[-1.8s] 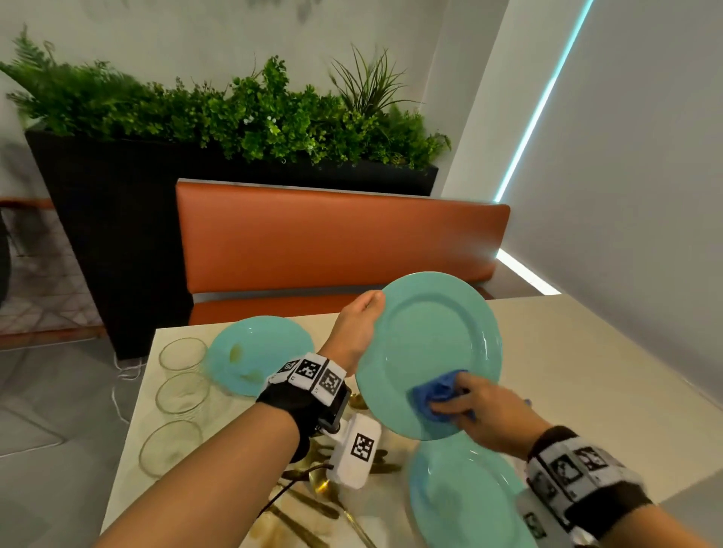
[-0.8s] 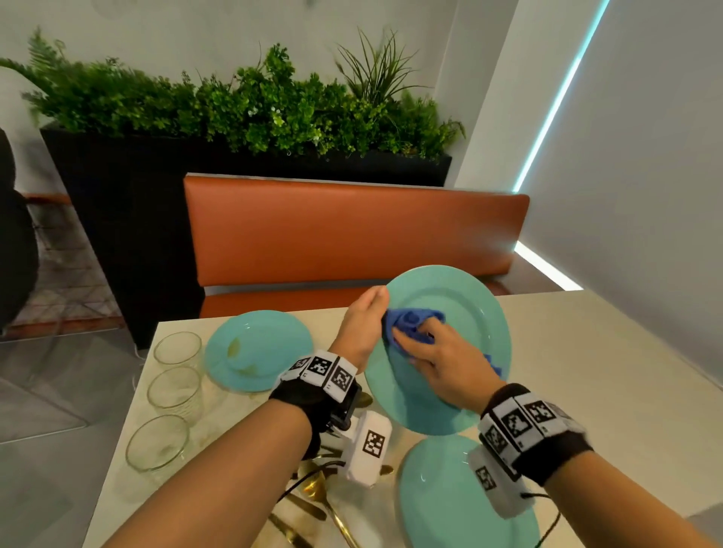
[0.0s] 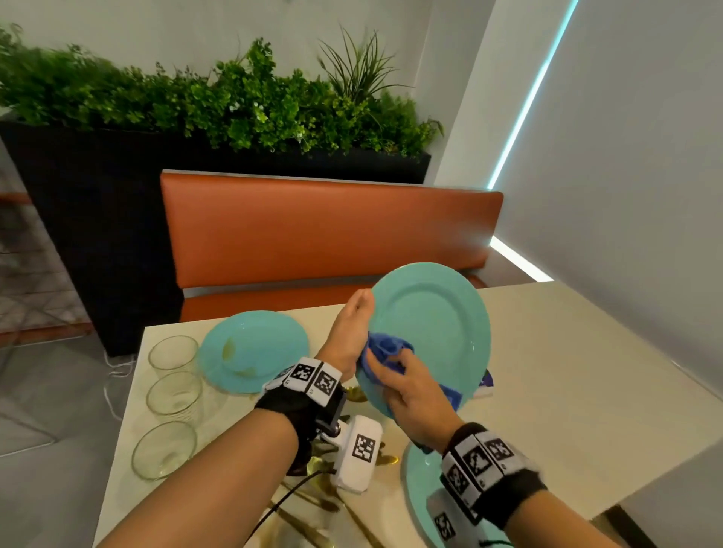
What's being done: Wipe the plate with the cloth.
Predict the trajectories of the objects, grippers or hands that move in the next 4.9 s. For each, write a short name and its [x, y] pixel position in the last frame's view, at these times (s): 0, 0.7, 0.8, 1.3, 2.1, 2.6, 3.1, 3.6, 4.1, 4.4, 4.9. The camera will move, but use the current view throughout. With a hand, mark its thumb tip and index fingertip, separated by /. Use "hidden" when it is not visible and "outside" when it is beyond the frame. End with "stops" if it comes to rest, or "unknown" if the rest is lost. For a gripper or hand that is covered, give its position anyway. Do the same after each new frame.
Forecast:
blue cloth: [387, 353] [523, 399] [531, 410] [474, 416] [376, 380] [389, 351] [470, 310] [511, 327] [521, 317] [488, 356] [432, 336]
turquoise plate: [426, 340] [478, 473] [477, 482] [462, 480] stops
turquoise plate: [253, 351] [253, 351] [253, 351] [253, 351] [255, 348] [300, 316] [415, 345] [457, 341] [465, 342] [448, 340] [391, 326]
left hand: [371, 292]/[389, 303] [431, 420]/[440, 427] [428, 434]/[434, 438] [417, 446]/[392, 436] [264, 393]/[255, 385] [265, 297]/[268, 297] [368, 290]/[384, 289] [406, 292]/[422, 296] [412, 300]/[430, 302] [397, 299]/[414, 302] [327, 282]/[344, 284]
right hand: [379, 384]/[359, 361] [529, 431]/[514, 407] [535, 437]/[521, 414] [482, 432]/[466, 411] [377, 388]/[370, 369] [388, 357]/[388, 339] [466, 353]/[467, 319] [517, 361]/[510, 337] [514, 354]/[504, 332] [497, 388]/[479, 370] [438, 350]/[422, 340]

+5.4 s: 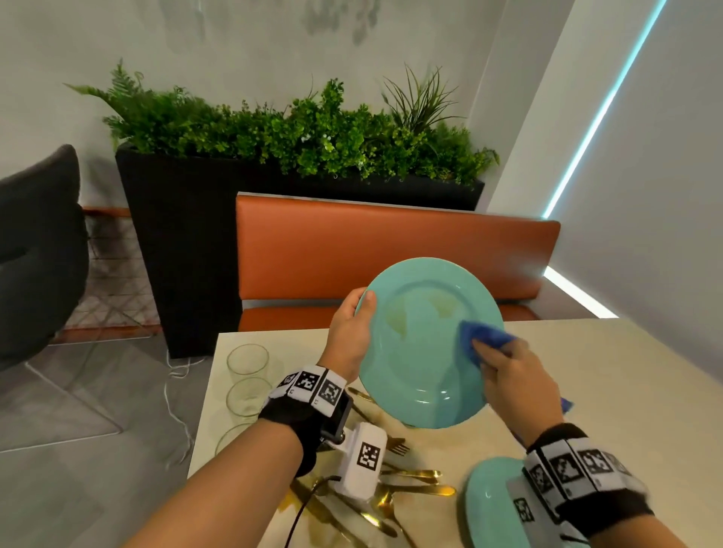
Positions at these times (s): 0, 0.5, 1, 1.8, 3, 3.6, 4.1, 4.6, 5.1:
blue cloth: [483, 340] [499, 346] [539, 339] [503, 401] [441, 351] [509, 342] [476, 469] [521, 460] [593, 510]
turquoise plate: [430, 342] [442, 353] [494, 362] [550, 393] [447, 417] [460, 418] [506, 421] [566, 488] [556, 540]
left hand: [372, 290]/[386, 294] [388, 296]/[402, 301] [430, 296]/[446, 301] [471, 320]/[488, 326] [390, 335]/[410, 347] [400, 328]/[430, 338] [442, 350]/[459, 361] [491, 416]/[509, 426] [498, 475]/[483, 480]
right hand: [482, 367]/[468, 349] [505, 378]/[486, 360] [546, 375]/[526, 354] [521, 432]/[488, 416] [435, 385]/[419, 349] [490, 363]/[493, 326] [494, 495]/[459, 490] [532, 488]/[504, 466] [568, 475]/[561, 471]

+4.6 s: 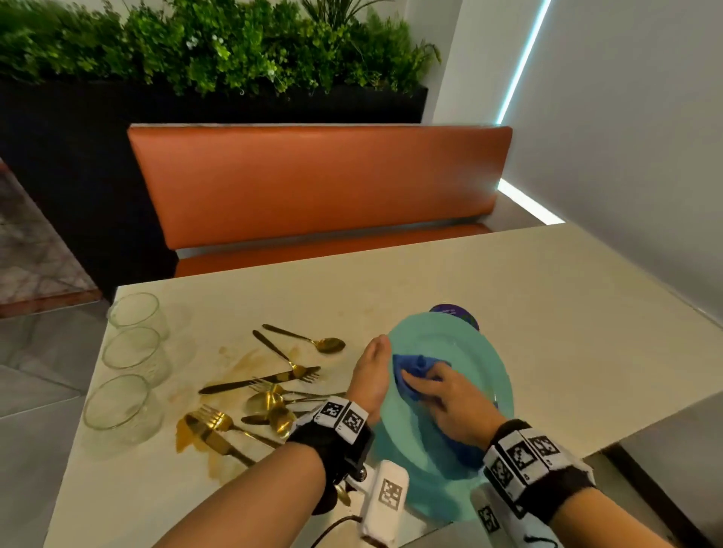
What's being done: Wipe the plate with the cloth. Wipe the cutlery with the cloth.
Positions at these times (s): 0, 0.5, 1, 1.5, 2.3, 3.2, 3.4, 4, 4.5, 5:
blue cloth: [416, 373] [484, 408] [436, 396] [428, 391] [397, 395] [350, 361] [348, 366] [343, 366] [355, 337] [342, 332]
turquoise plate: [444, 394] [445, 440] stops
gold spoon: [289, 432] [289, 432] [289, 432] [289, 432] [298, 442] [323, 348] [318, 342] [317, 335] [314, 332] [333, 302]
left hand: [385, 335]/[405, 342] [402, 389]/[394, 395] [404, 423]/[368, 399] [400, 432]/[372, 410] [315, 461]/[311, 461] [333, 370]/[336, 369] [321, 366]/[325, 364] [306, 368]/[308, 368] [305, 336]/[312, 348] [313, 350]/[324, 355]
right hand: [422, 398]/[400, 381] [464, 380]/[458, 377] [423, 365]/[421, 375] [412, 357]/[411, 361] [392, 364]/[389, 373] [331, 342]/[338, 341] [344, 333]/[344, 348] [340, 333]/[337, 357] [349, 316]/[351, 319] [336, 298]/[338, 320]

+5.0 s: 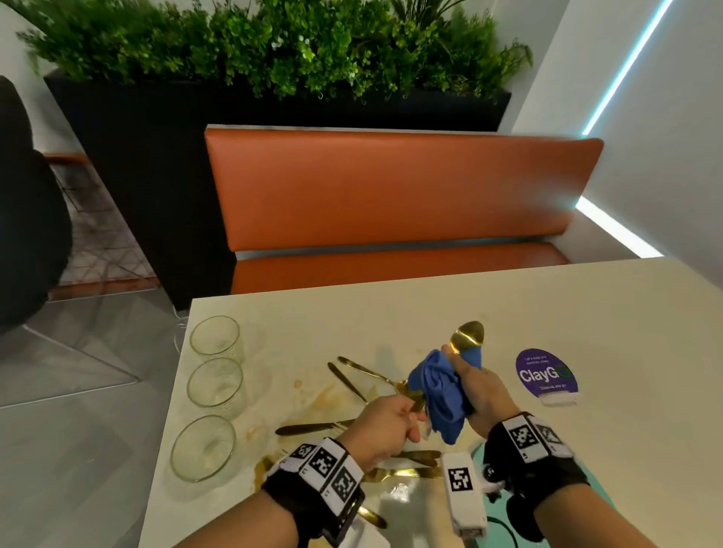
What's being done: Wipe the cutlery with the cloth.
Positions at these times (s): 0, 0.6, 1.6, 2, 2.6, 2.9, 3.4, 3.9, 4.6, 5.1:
blue cloth: [442, 390] [434, 399] [443, 361] [452, 359] [467, 395] [478, 437] [465, 415] [460, 408] [459, 390] [437, 410]
gold spoon: [446, 365] [435, 340] [361, 301] stops
gold spoon: [384, 377] [384, 377] [384, 377] [384, 377] [389, 381] [395, 377] [438, 409] [421, 420] [459, 390] [451, 366]
left hand: [411, 410]/[425, 420] [421, 406]/[432, 410] [350, 296]/[352, 299] [357, 296]/[356, 302] [372, 373]/[374, 369] [376, 370]/[373, 368] [424, 416]/[428, 429] [400, 422]/[404, 435] [408, 418]/[417, 433] [415, 362]/[419, 362]
right hand: [437, 350]/[433, 372] [414, 370]/[417, 382] [425, 344]/[432, 349] [433, 343]/[440, 346] [476, 362]/[458, 378] [494, 397]/[472, 410] [463, 397]/[455, 398] [452, 399]/[455, 393] [463, 371]/[459, 377] [427, 397]/[430, 400]

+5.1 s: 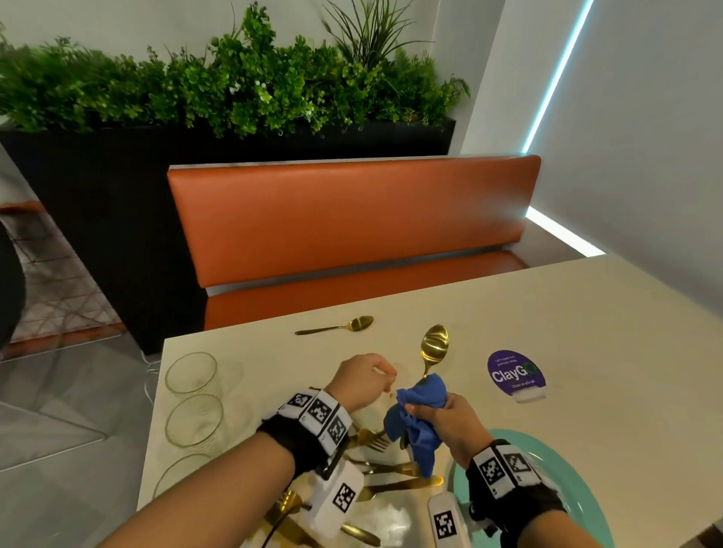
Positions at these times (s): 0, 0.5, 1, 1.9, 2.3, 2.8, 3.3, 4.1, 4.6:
blue cloth: [417, 418] [399, 396] [436, 366] [450, 430] [447, 465] [407, 436] [413, 406] [409, 440] [396, 424]
gold spoon: [425, 373] [369, 323] [345, 338] stops
gold fork: hidden hidden hidden [354, 430] [368, 408] [382, 438] [367, 386] [416, 372] [377, 349]
left hand: [391, 374]/[395, 374] [372, 326]/[374, 331] [341, 333]/[341, 340] [337, 417]/[343, 412] [352, 419]/[350, 428] [369, 447]/[370, 459] [353, 408]/[362, 418] [380, 422]/[381, 423] [383, 354]/[378, 353]
right hand: [407, 406]/[409, 409] [388, 392]/[393, 389] [424, 362]/[430, 358] [444, 410]/[443, 413] [441, 434]/[435, 447] [400, 411]/[401, 421] [419, 376]/[413, 389] [396, 409]/[402, 418] [378, 407]/[382, 410]

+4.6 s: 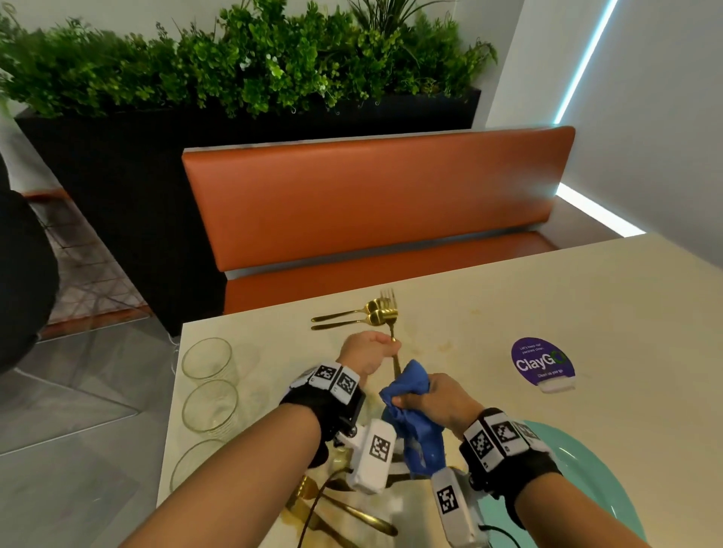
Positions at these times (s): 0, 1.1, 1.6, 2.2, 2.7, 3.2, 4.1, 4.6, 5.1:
blue cloth: [413, 416] [445, 390] [479, 459] [442, 496] [409, 453] [438, 410] [411, 388] [394, 397] [441, 371]
gold fork: [393, 337] [362, 331] stops
gold spoon: [380, 462] [380, 462] [394, 460] [406, 447] [393, 384] [394, 386] [420, 349] [382, 344] [362, 329]
left hand: [399, 342]/[395, 341] [364, 366]/[365, 358] [385, 461]/[391, 450] [411, 436]/[410, 430] [398, 388]/[392, 391] [346, 367]/[352, 370] [383, 383]/[379, 390] [384, 338]/[382, 341] [364, 328]/[362, 333]
right hand: [394, 397]/[398, 401] [432, 368]/[441, 373] [466, 428]/[477, 439] [428, 451]/[435, 481] [397, 451]/[399, 435] [423, 401]/[424, 400] [399, 377]/[407, 378] [380, 397]/[388, 392] [423, 366]/[435, 367]

